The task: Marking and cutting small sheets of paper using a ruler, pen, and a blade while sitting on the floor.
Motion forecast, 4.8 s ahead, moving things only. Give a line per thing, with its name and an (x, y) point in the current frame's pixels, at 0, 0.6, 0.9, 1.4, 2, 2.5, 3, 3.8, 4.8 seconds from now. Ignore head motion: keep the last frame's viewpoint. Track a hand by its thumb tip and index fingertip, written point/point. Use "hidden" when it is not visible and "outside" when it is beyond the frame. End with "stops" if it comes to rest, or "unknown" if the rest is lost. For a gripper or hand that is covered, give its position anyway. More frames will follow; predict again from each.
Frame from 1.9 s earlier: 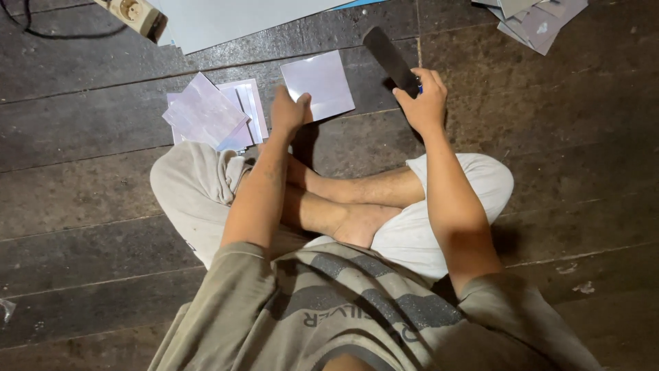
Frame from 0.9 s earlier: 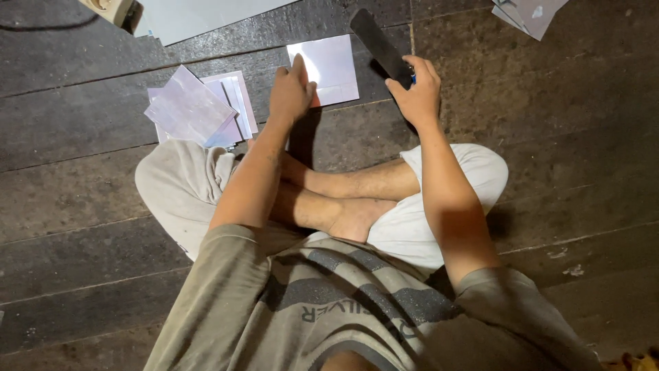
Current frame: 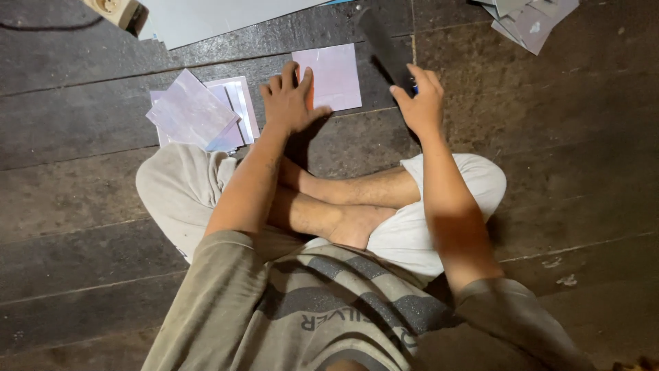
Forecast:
metal ruler: (389, 57) (341, 80) (342, 83) (338, 56) (407, 58) (383, 51) (354, 67) (350, 54) (354, 53)
blue pen: (415, 89) (389, 83) (390, 87) (386, 65) (382, 95) (418, 68) (401, 68) (402, 57) (341, 83)
shiny square sheet: (326, 78) (330, 78) (330, 78) (330, 78) (341, 82) (338, 77) (340, 87) stops
left hand: (331, 109)/(306, 69) (320, 101)/(292, 64) (316, 100)/(297, 64) (307, 85)/(297, 55) (341, 79)/(306, 43) (333, 96)/(299, 60) (334, 92)/(304, 55) (320, 68)/(308, 50) (310, 60)/(298, 57)
right hand: (396, 91)/(408, 66) (353, 89)/(346, 68) (356, 94)/(352, 73) (353, 67)/(352, 45) (369, 106)/(383, 81) (407, 80)/(410, 57) (370, 75)/(361, 58) (369, 60)/(360, 43) (336, 85)/(346, 84)

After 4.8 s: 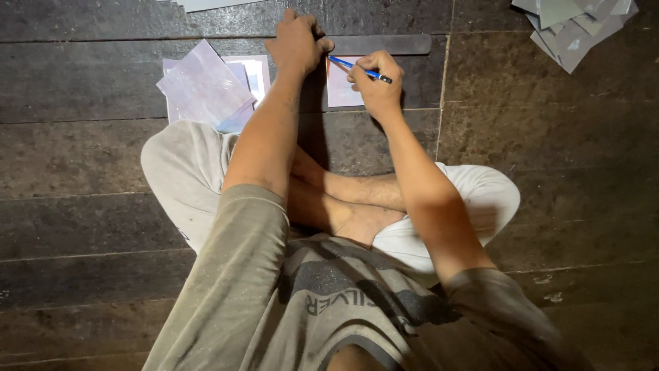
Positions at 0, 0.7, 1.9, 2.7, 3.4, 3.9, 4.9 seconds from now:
metal ruler: (373, 44) (382, 80) (376, 138) (392, 114) (417, 85) (427, 76) (425, 79)
blue pen: (360, 69) (458, 93) (515, 112) (445, 134) (443, 110) (449, 109) (444, 104)
shiny square sheet: (352, 80) (357, 81) (566, 38) (583, 27) stops
shiny square sheet: (205, 88) (205, 88) (211, 93) (207, 77) (216, 84) (340, 85) (347, 75)
shiny square sheet with white streaks: hidden hidden hidden (240, 112) (245, 122) (226, 92) (226, 92)
left hand: (328, 44)/(317, 38) (350, 111)/(339, 87) (232, 64)/(210, 42) (180, 65)/(169, 50) (193, 60)/(191, 50) (336, 51)/(336, 30) (345, 105)/(349, 67)
right hand: (355, 70)/(365, 71) (459, 89)/(460, 78) (524, 59)/(539, 68) (407, 133)/(418, 117) (423, 115)/(439, 105) (430, 111)/(444, 103) (425, 105)/(440, 95)

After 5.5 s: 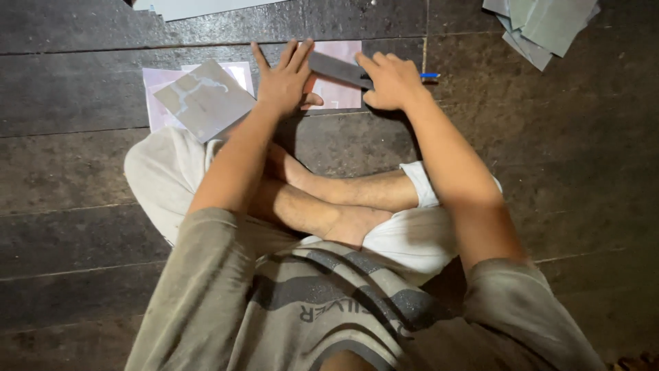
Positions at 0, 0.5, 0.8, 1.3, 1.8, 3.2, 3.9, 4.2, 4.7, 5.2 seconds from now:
metal ruler: (350, 73) (342, 62) (333, 52) (332, 49) (334, 51) (383, 79) (409, 75) (398, 77) (399, 72) (388, 66)
blue pen: (406, 76) (393, 62) (383, 55) (379, 62) (327, 66) (433, 100) (442, 105) (446, 107) (426, 90) (407, 75)
shiny square sheet: (332, 75) (332, 75) (332, 75) (332, 75) (332, 75) (332, 75) (326, 72) (331, 93) (332, 85) (327, 77)
left hand: (322, 100)/(311, 51) (329, 97)/(292, 41) (328, 96)/(298, 47) (296, 51)/(291, 46) (299, 55)/(286, 44) (340, 54)/(334, 15) (332, 117)/(330, 88) (317, 125)/(319, 76) (319, 116)/(324, 69) (316, 102)/(295, 48)
right hand: (373, 92)/(360, 54) (367, 73)/(346, 48) (346, 59)/(336, 43) (345, 62)/(333, 38) (326, 67)/(334, 69) (401, 109)/(407, 86) (411, 107)/(423, 87) (412, 106)/(424, 84) (411, 106)/(423, 84) (400, 102)/(412, 75)

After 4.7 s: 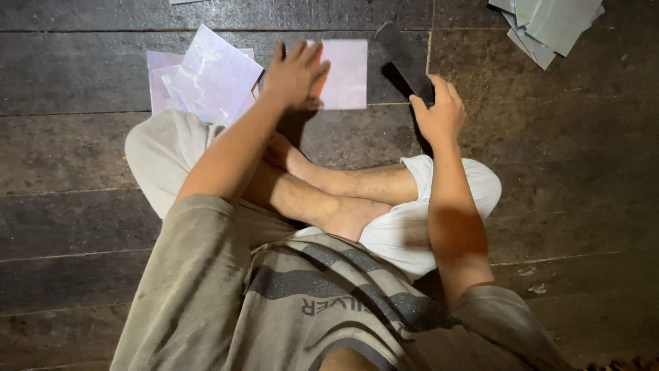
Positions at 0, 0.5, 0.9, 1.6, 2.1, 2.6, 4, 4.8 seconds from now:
metal ruler: (406, 64) (394, 57) (341, 44) (340, 46) (340, 39) (342, 40) (357, 113) (404, 78)
blue pen: (432, 84) (413, 67) (399, 53) (396, 46) (393, 39) (371, 53) (406, 114) (421, 99)
shiny square sheet: (336, 74) (331, 66) (335, 69) (335, 69) (335, 69) (335, 69) (335, 69) (337, 90)
left hand: (322, 106)/(328, 57) (319, 91)/(299, 33) (323, 90)/(286, 27) (317, 90)/(306, 29) (309, 33)/(304, 28) (310, 37)/(296, 26) (337, 123)/(332, 105) (336, 122)/(321, 76)
right hand: (416, 99)/(430, 77) (405, 94)/(419, 67) (368, 60)/(363, 35) (352, 55)/(351, 34) (353, 46)/(356, 31) (358, 51)/(368, 56) (377, 119)/(368, 84) (404, 102)/(417, 81)

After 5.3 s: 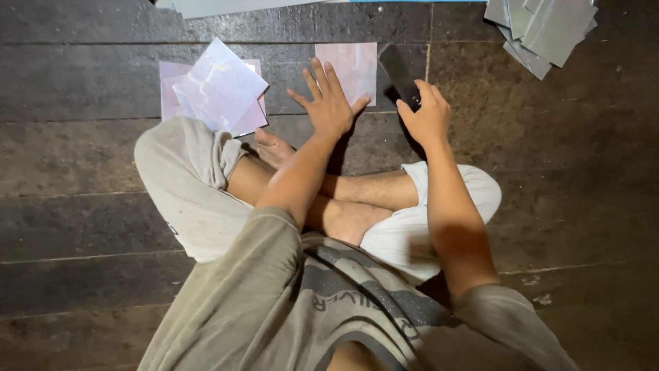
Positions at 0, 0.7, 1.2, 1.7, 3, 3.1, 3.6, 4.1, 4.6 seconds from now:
metal ruler: (402, 78) (347, 53) (346, 41) (352, 44) (375, 108) (375, 117) (415, 91) (404, 76) (355, 63)
blue pen: (412, 87) (399, 68) (394, 51) (370, 53) (427, 113) (425, 119) (445, 125) (437, 120) (404, 79)
shiny square sheet: (346, 74) (346, 75) (346, 75) (346, 75) (346, 75) (346, 75) (346, 98) (343, 80) (344, 81)
left hand: (369, 95)/(325, 64) (346, 80)/(312, 45) (319, 46)/(311, 43) (323, 48)/(309, 42) (345, 115)/(345, 99) (358, 123)/(352, 103) (329, 117)/(327, 92) (356, 103)/(327, 74) (340, 97)/(301, 64)
right hand: (402, 103)/(416, 81) (363, 72)/(360, 49) (361, 59)/(364, 38) (374, 41)/(371, 50) (386, 123)/(388, 75) (387, 128)/(387, 105) (420, 112)/(427, 99) (404, 104)/(418, 78) (366, 77)/(364, 54)

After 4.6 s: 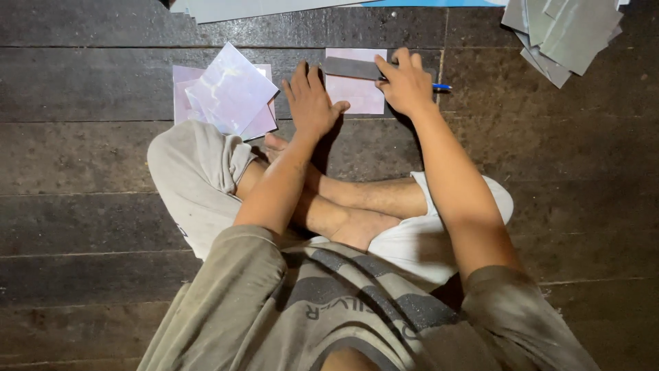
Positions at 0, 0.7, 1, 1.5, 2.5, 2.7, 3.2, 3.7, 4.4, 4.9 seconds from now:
metal ruler: (366, 70) (363, 55) (370, 57) (371, 58) (377, 83) (380, 152) (381, 166) (381, 166) (382, 152) (423, 112)
blue pen: (416, 85) (405, 69) (403, 69) (357, 75) (462, 82) (415, 96) (398, 130) (495, 110) (429, 157) (443, 130)
shiny square sheet: (355, 81) (355, 81) (355, 81) (355, 81) (355, 81) (355, 81) (359, 102) (543, 68) stops
shiny square sheet with white streaks: (233, 89) (233, 89) (233, 89) (233, 89) (233, 89) (233, 89) (233, 89) (233, 89) (246, 112) (313, 112)
left hand: (350, 102)/(312, 69) (333, 67)/(323, 59) (331, 61)/(320, 53) (331, 61)/(320, 48) (350, 100)/(339, 81) (352, 144)/(348, 121) (353, 104)/(331, 84) (252, 100)/(236, 68) (244, 122)/(212, 85) (296, 89)/(303, 75)
right hand: (378, 82)/(377, 59) (372, 66)/(371, 51) (396, 49)/(402, 60) (355, 76)/(361, 78) (459, 76)/(455, 66) (406, 104)/(412, 84) (380, 111)/(384, 104) (470, 108)/(498, 100) (397, 160)/(403, 144) (426, 138)/(441, 125)

